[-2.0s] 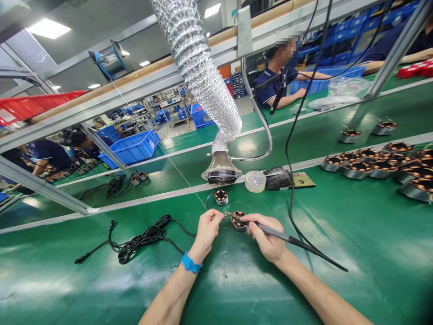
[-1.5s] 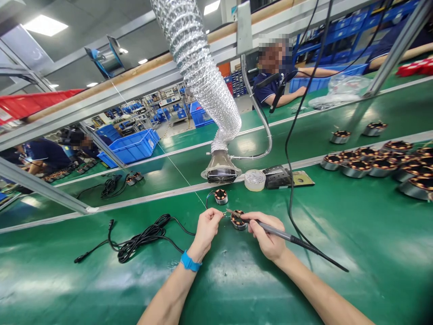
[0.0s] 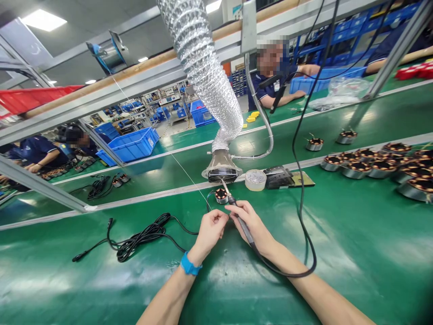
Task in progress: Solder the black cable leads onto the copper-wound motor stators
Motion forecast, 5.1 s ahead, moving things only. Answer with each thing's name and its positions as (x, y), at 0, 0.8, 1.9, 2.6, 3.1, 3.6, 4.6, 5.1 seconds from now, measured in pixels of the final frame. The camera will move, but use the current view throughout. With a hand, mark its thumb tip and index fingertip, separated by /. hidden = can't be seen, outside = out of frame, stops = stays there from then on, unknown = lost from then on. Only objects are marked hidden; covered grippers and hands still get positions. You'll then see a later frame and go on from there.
soldering iron: (241, 222) (273, 230) (263, 228) (241, 224) (255, 224) (281, 239) (284, 229) (285, 229)
right hand: (237, 219)/(224, 208) (252, 220)/(246, 228) (246, 216)/(239, 213) (239, 223)/(226, 212) (246, 216)/(239, 208) (263, 224)/(253, 233) (267, 215)/(255, 221) (266, 214)/(255, 220)

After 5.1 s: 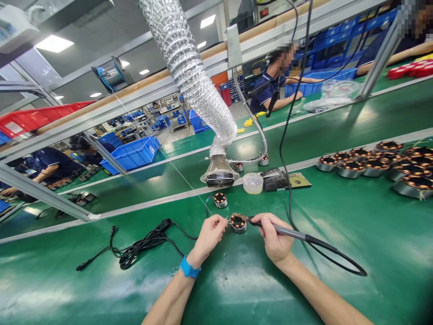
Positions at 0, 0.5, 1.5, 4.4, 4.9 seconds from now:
soldering iron: (279, 229) (278, 223) (296, 230) hidden hidden
solder wire: (205, 204) (204, 205) (181, 202) (179, 166) (186, 169)
copper-wound stator: (220, 200) (220, 200) (220, 200) (181, 179) (156, 182)
copper-wound stator: (263, 160) (263, 160) (263, 160) (263, 160) (186, 174)
left hand: (231, 219)/(226, 226) (233, 221)/(227, 228) (205, 203)/(211, 211) (185, 176)/(183, 180) (196, 182)/(199, 173)
right hand: (261, 216)/(251, 222) (265, 211)/(254, 217) (280, 214)/(269, 215) unknown

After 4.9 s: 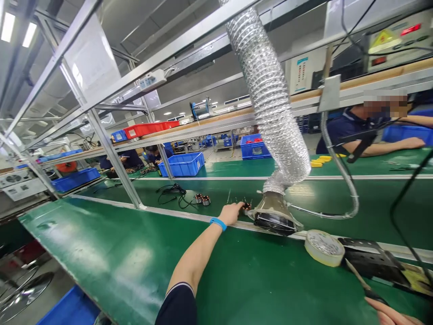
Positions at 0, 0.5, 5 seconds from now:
solder wire: (229, 196) (226, 198) (287, 291)
copper-wound stator: (245, 208) (241, 209) outside
left hand: (237, 213)/(242, 205) (240, 213)/(235, 211) unknown

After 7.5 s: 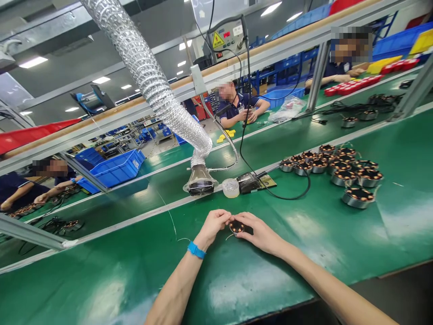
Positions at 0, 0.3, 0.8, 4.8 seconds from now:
copper-wound stator: (239, 227) (240, 227) (240, 229) (224, 213)
left hand: (233, 213)/(232, 222) (231, 237)/(228, 243) (237, 221)/(236, 233) (322, 288)/(343, 296)
right hand: (237, 234)/(229, 221) (238, 236)/(229, 219) (240, 236)/(229, 225) (348, 200)/(346, 192)

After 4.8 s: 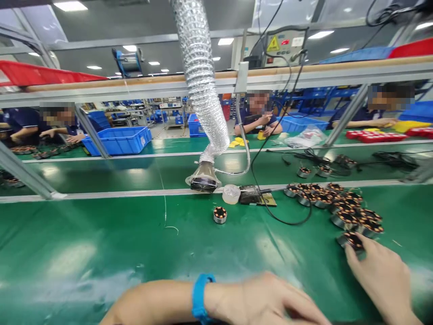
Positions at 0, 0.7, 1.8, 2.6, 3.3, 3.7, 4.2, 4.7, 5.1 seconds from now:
copper-wound stator: (220, 215) (220, 215) (220, 215) (220, 215) (220, 215) (220, 205) stops
copper-wound stator: (352, 243) (258, 254) (233, 253) (233, 253) (231, 248) (229, 221) (227, 215) stops
left hand: (315, 318)/outside (242, 250)/(237, 249) (233, 238)/(226, 245) (228, 237)/(223, 245) (220, 229)/(212, 215) (223, 212)/(221, 203) (215, 214)/(212, 206) (213, 220)/(212, 218) (216, 218)/(215, 221)
right hand: (345, 243)/(346, 235) (268, 263)/(260, 259) (232, 261)/(232, 240) (232, 262)/(232, 240) (232, 255)/(230, 235) (228, 228)/(225, 214) (242, 220)/(239, 208) (340, 206)/(331, 201) (268, 173)/(270, 171)

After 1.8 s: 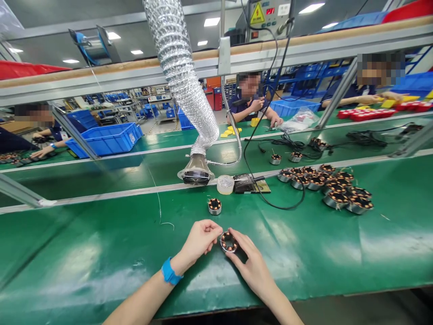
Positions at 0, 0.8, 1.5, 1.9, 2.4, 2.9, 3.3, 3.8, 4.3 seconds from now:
copper-wound stator: (214, 207) (214, 207) (214, 207) (214, 196) stops
copper-wound stator: (229, 242) (228, 242) (227, 237) (224, 212) (221, 206) stops
copper-wound stator: (296, 157) (296, 157) (296, 157) (296, 157) (296, 157) (296, 157) (296, 157) (242, 146) (260, 138)
left hand: (226, 228)/(221, 236) (222, 228)/(218, 236) (215, 220)/(207, 207) (218, 203)/(215, 194) (209, 206)/(207, 198) (208, 212)/(207, 210) (210, 210)/(210, 212) (210, 207)/(211, 213) (208, 207)/(209, 210)
right hand: (228, 250)/(227, 229) (228, 251)/(226, 230) (228, 244)/(225, 225) (223, 218)/(220, 204) (236, 209)/(233, 198) (330, 186)/(322, 182) (261, 159)/(263, 157) (248, 162)/(251, 158) (276, 154)/(276, 154)

